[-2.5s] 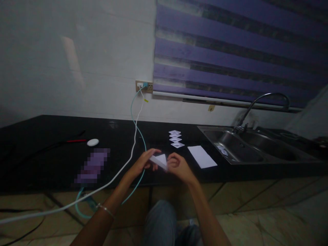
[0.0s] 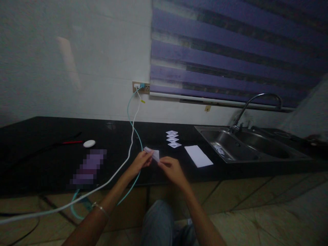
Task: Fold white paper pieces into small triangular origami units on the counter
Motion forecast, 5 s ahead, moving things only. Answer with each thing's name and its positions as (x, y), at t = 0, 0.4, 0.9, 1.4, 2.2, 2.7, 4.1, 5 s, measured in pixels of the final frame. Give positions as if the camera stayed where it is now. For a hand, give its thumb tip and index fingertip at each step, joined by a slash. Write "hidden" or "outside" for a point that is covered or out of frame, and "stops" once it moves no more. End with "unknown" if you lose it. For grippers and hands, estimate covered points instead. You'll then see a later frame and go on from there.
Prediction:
folded white origami paper: (153, 154) (149, 156) (155, 167) (155, 171) (154, 173) (155, 170) (159, 169) (158, 163)
left hand: (154, 151)/(153, 157) (151, 157)/(152, 156) (156, 163)/(160, 163) (158, 169)/(162, 167) (158, 163)/(158, 170) (159, 160)/(158, 166) (158, 165)/(159, 167) (159, 159)/(160, 156)
right hand: (160, 163)/(157, 164) (165, 158)/(161, 156) (164, 160)/(160, 162) (161, 163)/(160, 165) (161, 167)/(160, 166) (163, 161)/(162, 160) (164, 160)/(163, 160) (162, 162)/(163, 156)

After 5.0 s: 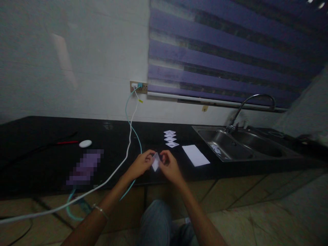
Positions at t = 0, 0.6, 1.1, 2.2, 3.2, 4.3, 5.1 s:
left hand: (156, 158)/(157, 156) (157, 160)/(158, 156) (157, 155)/(154, 168) (157, 157)/(154, 165) (157, 157)/(154, 168) (154, 157)/(154, 158) (156, 156)/(157, 152)
right hand: (160, 161)/(160, 155) (160, 160)/(157, 157) (161, 160)/(156, 157) (158, 164)/(157, 162) (161, 164)/(159, 153) (162, 162)/(161, 157) (164, 157)/(165, 152)

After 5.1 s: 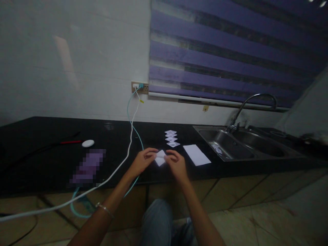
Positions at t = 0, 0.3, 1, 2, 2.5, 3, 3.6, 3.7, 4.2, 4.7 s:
left hand: (157, 156)/(158, 151) (160, 157)/(160, 161) (160, 158)/(160, 157) (157, 157)/(157, 155) (156, 158)/(156, 156) (159, 157)/(159, 168) (161, 161)/(159, 170) (161, 162)/(159, 170) (160, 160)/(157, 169) (158, 156)/(158, 170)
right hand: (166, 156)/(166, 152) (164, 158)/(164, 157) (163, 158)/(162, 159) (163, 159)/(163, 154) (165, 157)/(163, 155) (165, 160)/(161, 158) (164, 158)/(163, 155) (163, 159)/(162, 156) (161, 161)/(162, 156) (162, 161)/(160, 154)

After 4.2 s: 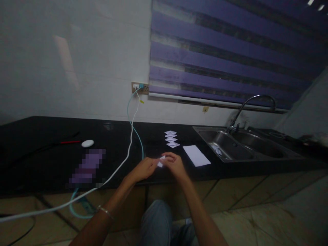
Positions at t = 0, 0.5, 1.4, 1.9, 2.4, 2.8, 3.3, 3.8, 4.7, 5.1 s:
left hand: (159, 161)/(157, 170) (157, 157)/(158, 170) (159, 161)/(161, 157) (158, 158)/(161, 157) (160, 158)/(162, 156) (163, 158)/(162, 168) (162, 161)/(163, 167) (164, 164)/(160, 173) (160, 158)/(159, 166) (160, 159)/(159, 165)
right hand: (161, 161)/(162, 157) (162, 161)/(160, 155) (157, 166)/(158, 159) (162, 163)/(159, 156) (164, 160)/(161, 160) (163, 162)/(161, 159) (165, 163)/(163, 157) (163, 161)/(163, 160) (160, 166)/(160, 166) (162, 160)/(161, 163)

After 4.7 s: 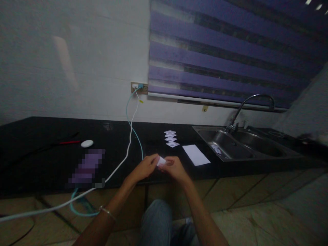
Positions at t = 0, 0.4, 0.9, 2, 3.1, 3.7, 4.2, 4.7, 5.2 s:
folded white origami paper: (161, 162) (160, 163) (162, 158) (162, 157) (163, 158) (162, 162) (172, 152) (173, 149) (174, 149)
white paper sheet: (196, 155) (196, 155) (196, 155) (196, 155) (196, 155) (196, 155) (196, 155) (196, 155) (193, 149)
left hand: (160, 158)/(159, 165) (160, 158)/(159, 165) (162, 158)/(160, 156) (161, 159)/(157, 154) (160, 155)/(159, 163) (161, 160)/(162, 164) (162, 158)/(162, 160) (161, 159)/(162, 161) (161, 159)/(162, 163)
right hand: (160, 166)/(160, 165) (162, 160)/(161, 163) (166, 156)/(164, 157) (167, 156)/(166, 155) (164, 159)/(165, 157) (165, 165)/(162, 163) (177, 153)/(175, 153) (175, 151)/(175, 147) (191, 155)/(192, 157)

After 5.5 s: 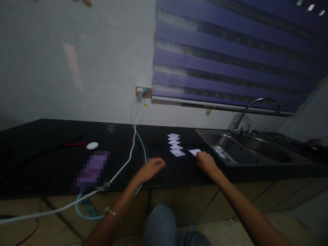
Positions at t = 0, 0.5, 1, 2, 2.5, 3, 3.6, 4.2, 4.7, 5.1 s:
white paper sheet: (196, 152) (195, 154) (202, 162) (206, 151) (167, 163) (164, 165) (164, 167) (165, 169) (169, 176) (165, 170)
right hand: (199, 158)/(198, 159) (196, 158)/(200, 159) (200, 160)/(200, 162) (209, 144)/(208, 148) (175, 154)/(180, 162) (183, 153)/(186, 161) (173, 161)/(169, 155) (171, 165)/(168, 160) (172, 164)/(171, 157) (171, 163)/(170, 167)

